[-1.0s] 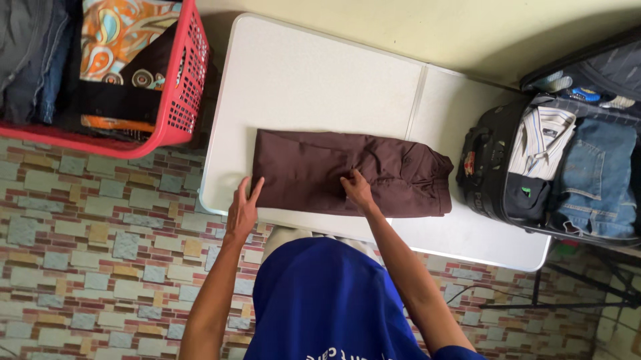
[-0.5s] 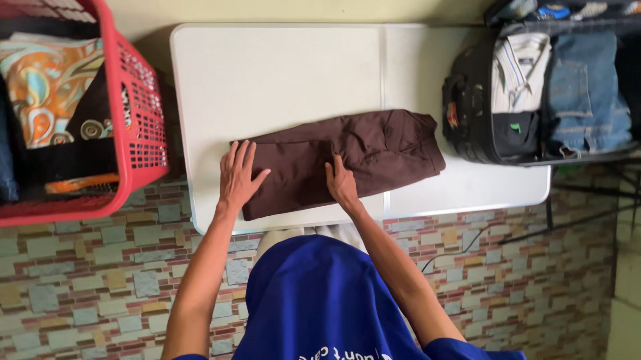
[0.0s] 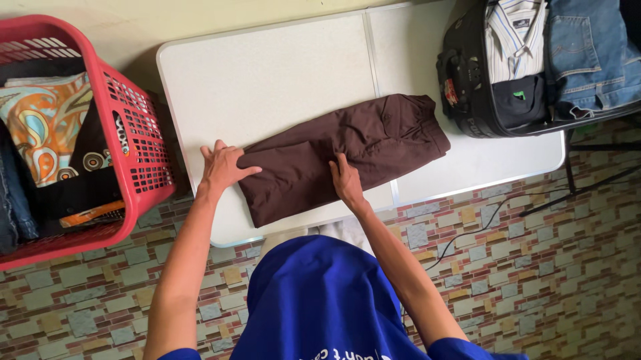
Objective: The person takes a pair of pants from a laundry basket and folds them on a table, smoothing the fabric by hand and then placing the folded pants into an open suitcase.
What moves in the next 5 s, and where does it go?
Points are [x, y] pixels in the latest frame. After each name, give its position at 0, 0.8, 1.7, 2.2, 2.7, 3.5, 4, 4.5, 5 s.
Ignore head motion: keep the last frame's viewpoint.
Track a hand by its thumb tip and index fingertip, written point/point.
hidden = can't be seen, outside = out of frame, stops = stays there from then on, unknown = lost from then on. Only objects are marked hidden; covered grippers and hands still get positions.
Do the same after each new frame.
brown pants: [343, 160] [341, 158] [334, 158] [334, 158] [334, 158] [334, 158] [334, 158] [324, 161] [311, 163]
left hand: [260, 173]/[240, 162] [256, 158]/[232, 144] [280, 220]/[285, 197] [290, 196]/[264, 164] [303, 204]/[280, 166] [293, 194]/[277, 164] [294, 201]/[278, 165] [241, 190]/[221, 184] [234, 177]/[220, 172]
right hand: [331, 163]/[337, 153] [333, 163]/[339, 154] [331, 168]/[339, 152] [336, 170]/[345, 155] [311, 173]/[321, 147] [300, 180]/[308, 154] [316, 184]/[324, 155] [327, 175]/[328, 160] [308, 167]/[304, 152]

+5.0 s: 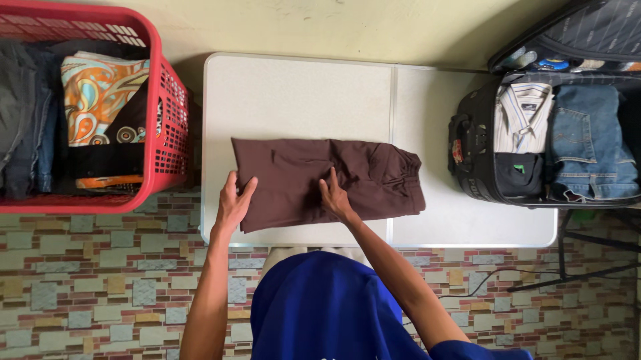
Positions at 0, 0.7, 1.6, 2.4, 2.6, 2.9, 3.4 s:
brown pants: [327, 182] [349, 177] stops
left hand: [254, 179]/[241, 173] [392, 192]/[378, 170] [342, 191]/[329, 169] [331, 164]/[320, 142] [312, 156]/[302, 137] [336, 194]/[330, 172] [312, 206]/[303, 183]
right hand: [320, 186]/[320, 171] [400, 178]/[377, 184] [380, 182]/[389, 170] [357, 176]/[374, 154] [357, 175]/[373, 154] [343, 189]/[353, 166] [370, 198]/[381, 173]

